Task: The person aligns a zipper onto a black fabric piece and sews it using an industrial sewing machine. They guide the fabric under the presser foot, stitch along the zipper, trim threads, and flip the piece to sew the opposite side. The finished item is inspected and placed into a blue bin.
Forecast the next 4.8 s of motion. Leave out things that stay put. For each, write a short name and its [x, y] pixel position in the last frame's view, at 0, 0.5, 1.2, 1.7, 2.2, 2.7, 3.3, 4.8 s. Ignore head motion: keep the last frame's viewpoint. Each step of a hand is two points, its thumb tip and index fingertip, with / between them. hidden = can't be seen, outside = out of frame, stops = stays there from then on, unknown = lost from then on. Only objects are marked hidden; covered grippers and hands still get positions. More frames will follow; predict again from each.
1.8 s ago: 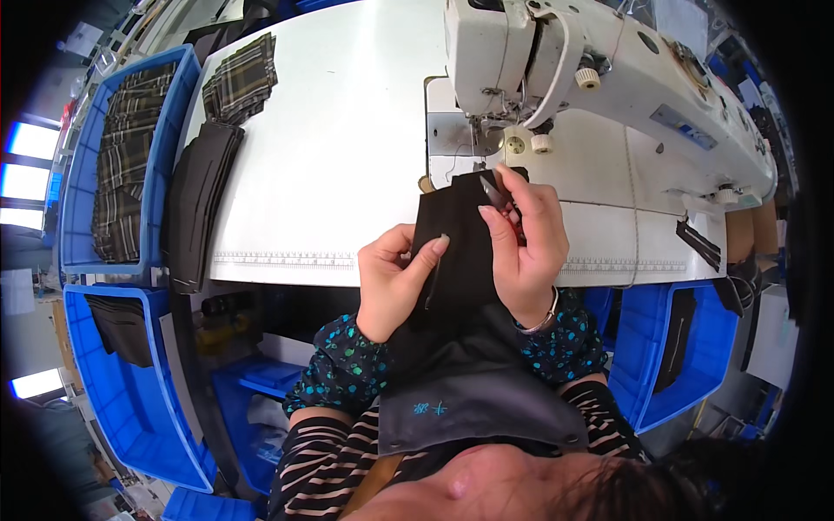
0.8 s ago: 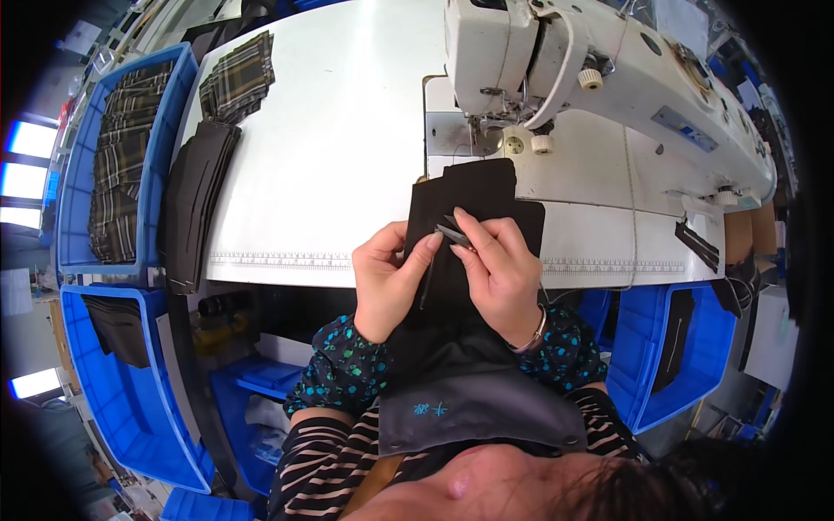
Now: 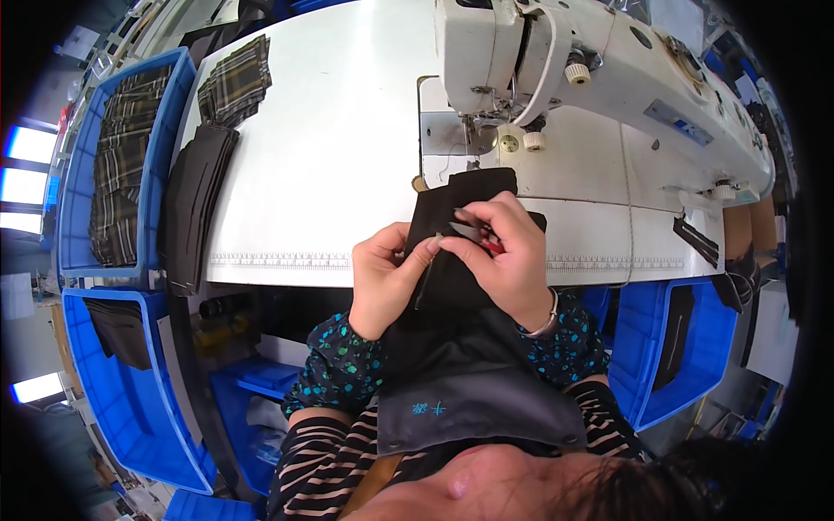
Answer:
black fabric piece with zipper and plaid lining: [463, 242] [470, 246] [426, 286] [403, 286] [410, 304] [404, 326] [334, 223] [467, 178]
red and black thread snips: [482, 238] [602, 206] [548, 218] [502, 229] [477, 230] [546, 211] [616, 192] [616, 192]
left hand: [437, 240]/[435, 236] [437, 238]/[436, 235] [425, 235]/[428, 227] [409, 209]/[416, 192] [421, 218]/[431, 195] [384, 270]/[369, 271] [276, 170]/[287, 170] [447, 234]/[460, 189]
right hand: [447, 238]/[464, 215] [579, 180]/[577, 190] [426, 326]/[422, 312] [462, 230]/[474, 212] [436, 243]/[453, 235] [521, 220]/[540, 191] [453, 228]/[446, 182] [509, 219]/[538, 204]

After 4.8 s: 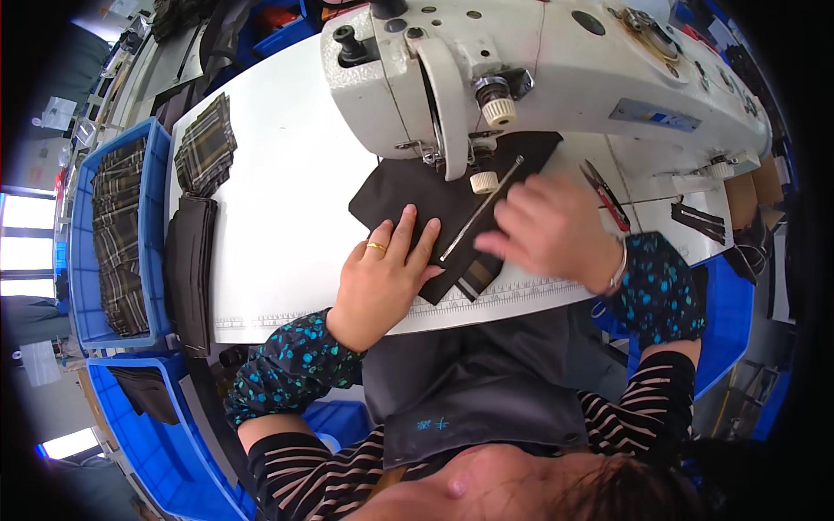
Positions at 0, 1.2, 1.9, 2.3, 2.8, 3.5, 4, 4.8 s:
black fabric piece with zipper and plaid lining: [440, 208] [390, 168] stops
red and black thread snips: [606, 197] [606, 197] [606, 197] [606, 197] [606, 197] [485, 194] [479, 207] [480, 195]
left hand: [431, 269]/[434, 222] [425, 221]/[412, 192] [432, 203]/[425, 201] [438, 211]/[429, 206] [427, 200]/[417, 196] [447, 261]/[439, 213] [450, 263]/[440, 216] [444, 250]/[437, 215]
right hand: [487, 247]/[515, 227] [498, 182]/[501, 177] [478, 241]/[463, 223] [478, 242]/[464, 221] [489, 238]/[475, 219] [487, 206]/[480, 188] [484, 218]/[465, 194] [479, 210]/[476, 185]

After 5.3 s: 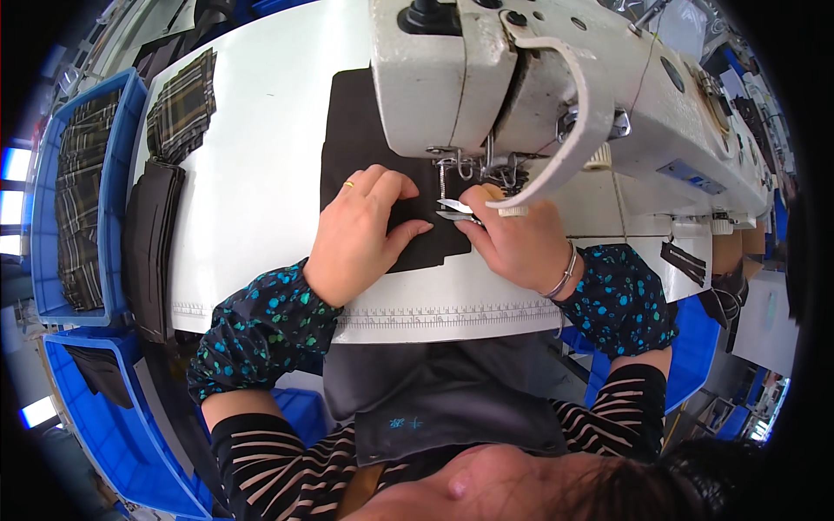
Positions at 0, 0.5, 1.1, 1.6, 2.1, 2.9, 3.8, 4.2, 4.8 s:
black fabric piece with zipper and plaid lining: [386, 160] [385, 161] [387, 158] [384, 157] [387, 167] [383, 150] [382, 141] stops
red and black thread snips: [467, 212] [464, 201] [467, 213] [463, 216] [484, 288] [458, 202] [451, 236] [466, 207] [459, 227]
left hand: [416, 224]/[405, 194] [417, 230]/[405, 196] [421, 205]/[424, 203] [421, 200]/[421, 201] [405, 252]/[430, 214] [421, 201]/[416, 173] [422, 185]/[418, 175] [430, 212]/[422, 184] [418, 180]/[414, 177]
right hand: [465, 225]/[470, 209] [458, 218]/[464, 197] [462, 224]/[472, 214] [459, 223]/[466, 212] [488, 303]/[491, 277] [462, 217]/[463, 194] [472, 220]/[464, 213] [468, 211]/[463, 193] [464, 217]/[456, 206]

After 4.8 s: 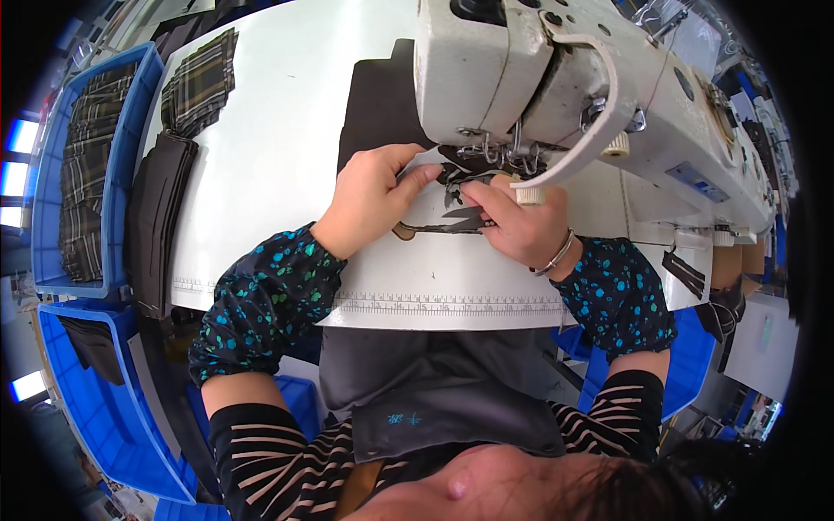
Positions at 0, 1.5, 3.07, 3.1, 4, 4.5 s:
black fabric piece with zipper and plaid lining: [399, 130] [400, 132] [406, 151] stops
red and black thread snips: [472, 219] [499, 245] [515, 206] [506, 199] [492, 181] [499, 195]
left hand: [433, 171]/[428, 168] [439, 176]/[428, 167] [446, 254]/[450, 221] [445, 254]/[450, 221] [446, 242]/[449, 213] [435, 186]/[433, 184]
right hand: [475, 211]/[469, 198] [510, 236]/[508, 221] [535, 213]/[535, 194] [514, 210]/[516, 192] [493, 206]/[504, 190] [472, 208]/[494, 201]

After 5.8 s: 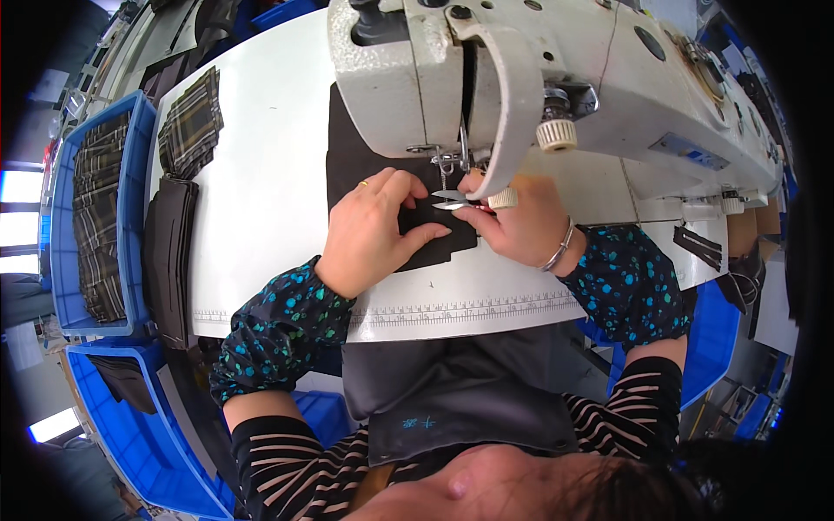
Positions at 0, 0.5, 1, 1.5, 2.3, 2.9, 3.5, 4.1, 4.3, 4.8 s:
black fabric piece with zipper and plaid lining: [388, 163] [388, 162] [388, 161] [393, 174] [384, 156] [388, 153] [387, 153] [387, 144] [391, 140] [398, 136]
red and black thread snips: [465, 201] [469, 202] [467, 205] [577, 180] stops
left hand: [438, 230]/[415, 198] [428, 205]/[425, 202] [426, 201]/[422, 200] [415, 201]/[405, 154] [435, 234]/[416, 180] [437, 226]/[426, 177] [433, 197]/[422, 153] [430, 208]/[428, 155] [434, 207]/[431, 154] [454, 203]/[444, 152]
right hand: [466, 213]/[470, 195] [468, 212]/[488, 199] [459, 217]/[475, 206] [481, 239]/[475, 192] [498, 175]/[503, 160] [507, 164]/[503, 149] [489, 233]/[473, 214] [474, 219]/[453, 194] [481, 220]/[460, 194] unknown

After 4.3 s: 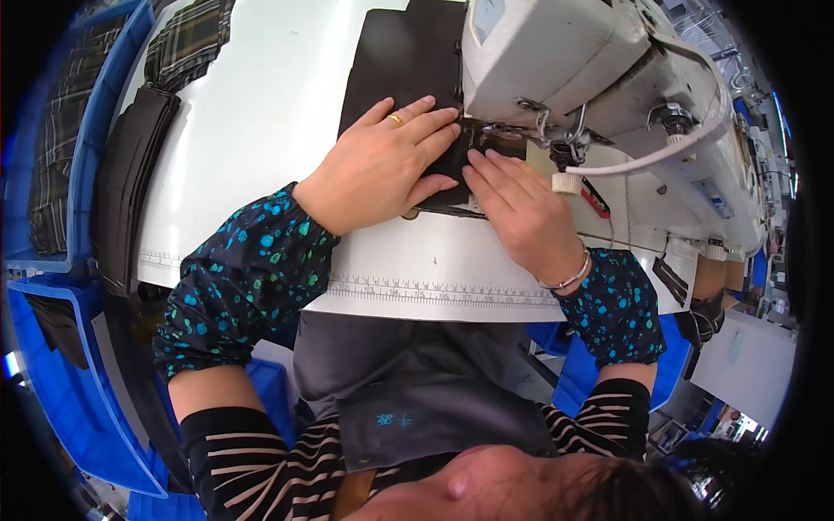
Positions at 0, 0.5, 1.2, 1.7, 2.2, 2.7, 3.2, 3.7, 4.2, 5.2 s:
black fabric piece with zipper and plaid lining: [414, 99] [422, 97] [418, 89] [424, 89] [424, 90] [419, 94] [408, 103] [404, 107] stops
left hand: [443, 180]/[454, 124] [463, 180]/[465, 126] [454, 172]/[451, 123] [461, 173]/[458, 124] [461, 175]/[458, 124] [457, 175]/[454, 123] [442, 184]/[450, 147] [436, 197]/[446, 160] [437, 200]/[454, 158] [440, 192]/[453, 152]
right hand: [488, 204]/[474, 173] [775, 219]/[774, 219] [762, 230]/[756, 221] [762, 244]/[758, 238] [758, 252]/[756, 242] [749, 250]/[755, 242] [739, 258]/[735, 242] [469, 198]/[471, 165] [469, 201]/[472, 172] [470, 194]/[474, 168]

